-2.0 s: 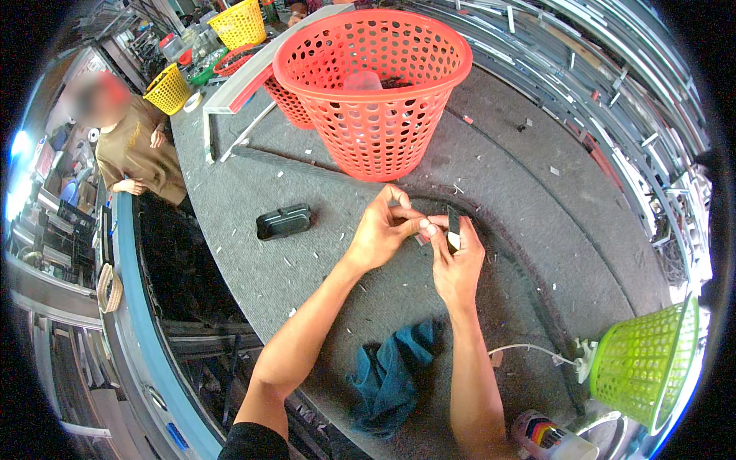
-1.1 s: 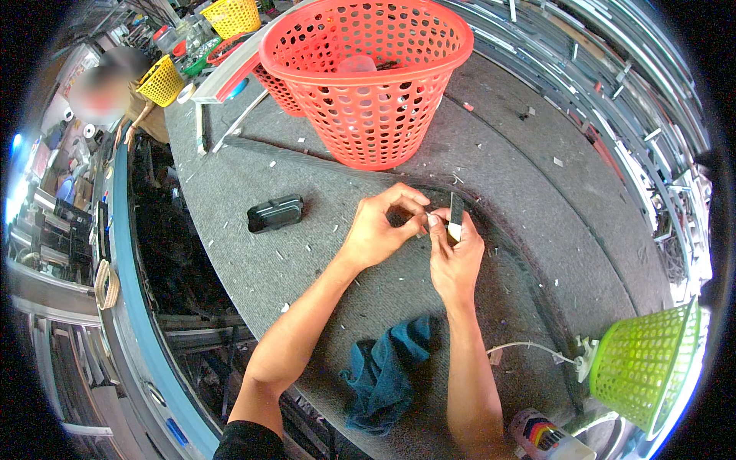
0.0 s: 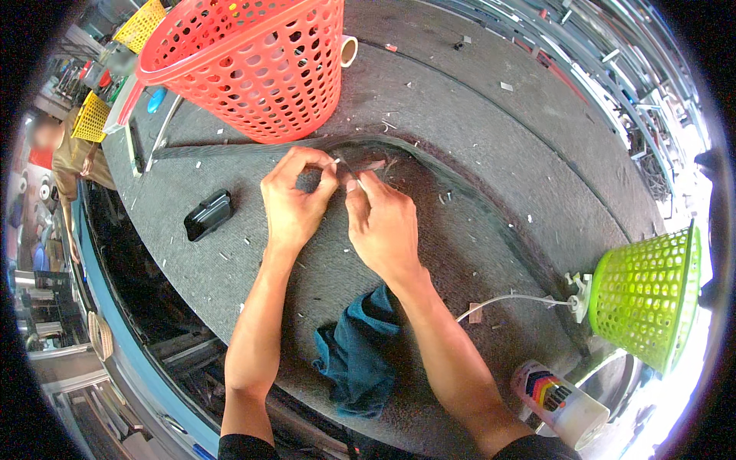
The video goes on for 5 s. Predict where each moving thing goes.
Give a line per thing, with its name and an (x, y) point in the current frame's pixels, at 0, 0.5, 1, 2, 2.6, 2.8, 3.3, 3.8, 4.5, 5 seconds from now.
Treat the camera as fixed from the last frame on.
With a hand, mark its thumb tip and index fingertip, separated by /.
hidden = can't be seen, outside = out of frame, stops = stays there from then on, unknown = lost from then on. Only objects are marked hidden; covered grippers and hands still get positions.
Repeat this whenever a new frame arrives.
tiny white plastic piece: (337, 161) (331, 165) (326, 162) (323, 160) (321, 158) (337, 172) (346, 179) (337, 172) (324, 162) (331, 161)
left hand: (328, 169)/(325, 162) (326, 172)/(321, 164) (322, 172)/(318, 163) (317, 165)/(316, 162) (318, 163)/(316, 163) (330, 175)/(327, 173) (340, 189)/(335, 187) (335, 178)/(329, 178) (319, 165)/(319, 167) (324, 163)/(323, 169)
right hand: (351, 185)/(358, 191) (349, 191)/(354, 189) (348, 195)/(359, 204) (347, 194)/(361, 178) (342, 195)/(360, 178) (346, 186)/(363, 174) (353, 183)/(365, 184) (346, 187)/(357, 183) (345, 180)/(347, 193) (344, 182)/(342, 192)

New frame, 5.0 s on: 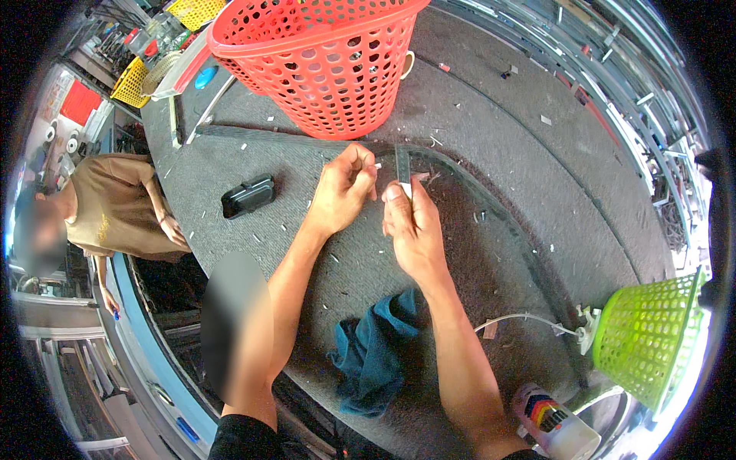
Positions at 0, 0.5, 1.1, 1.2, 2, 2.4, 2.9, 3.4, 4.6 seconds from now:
cutter blade with white-wrapped handle: (405, 179) (411, 178) (384, 193) (384, 193) (384, 193) (381, 195) (389, 183) (405, 174) (396, 186)
tiny white plastic piece: (377, 166) (371, 165) (364, 163) (363, 162) (365, 164) (362, 166) hidden hidden hidden
left hand: (371, 166)/(369, 171) (360, 161)/(357, 161) (361, 163)/(355, 165) (360, 163)/(355, 165) (360, 168)/(353, 169) (358, 167)/(347, 162) (351, 155)/(325, 150) (367, 165)/(335, 160) (364, 157)/(339, 158)
right hand: (389, 186)/(385, 196) (392, 185)/(397, 189) (381, 203)/(376, 200) (380, 203)/(377, 201) (378, 203)/(382, 210) (377, 204)/(374, 202) (387, 187)/(403, 180) (406, 178)/(402, 170) (537, 264)/(490, 278)

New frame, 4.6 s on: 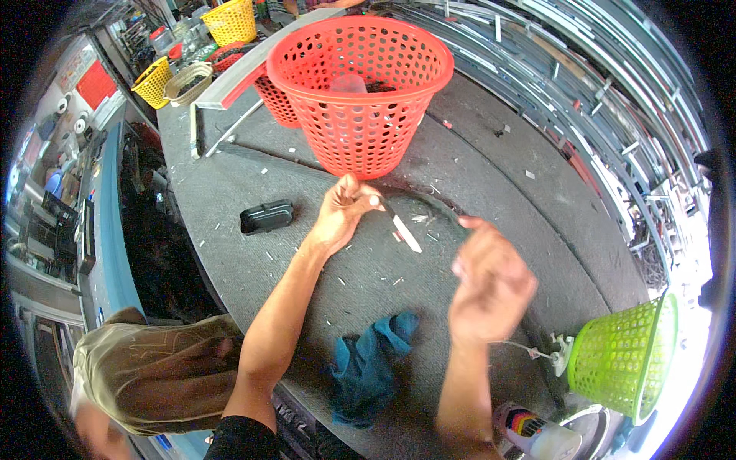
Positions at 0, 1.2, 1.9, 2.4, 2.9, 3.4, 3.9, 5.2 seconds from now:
left hand: (375, 197)/(354, 195) (381, 208)/(355, 200) (376, 202)/(354, 197) (373, 200)/(368, 188) (375, 205)/(372, 189) (380, 212)/(375, 188) (382, 214)/(375, 191) (389, 215)/(386, 195)
right hand: (512, 274)/(479, 290) outside (399, 223)/(420, 218) (391, 232)/(394, 236) (389, 234)/(391, 232) (385, 239)/(385, 241) (388, 240)/(385, 240) (398, 241)/(391, 246)

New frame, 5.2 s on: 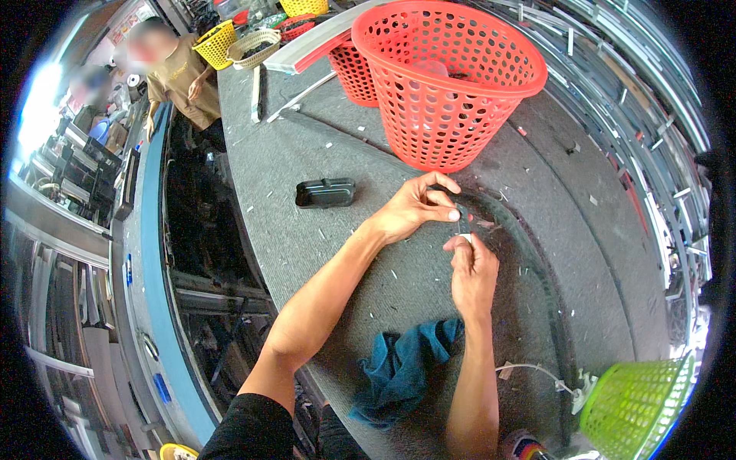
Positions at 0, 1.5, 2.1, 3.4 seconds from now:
left hand: (455, 215)/(455, 193) (454, 208)/(457, 208) (454, 201)/(459, 203) (463, 206)/(465, 208)
right hand: (459, 243)/(450, 247) (458, 235)/(452, 239) (461, 237)/(452, 243) (467, 229)/(455, 239)

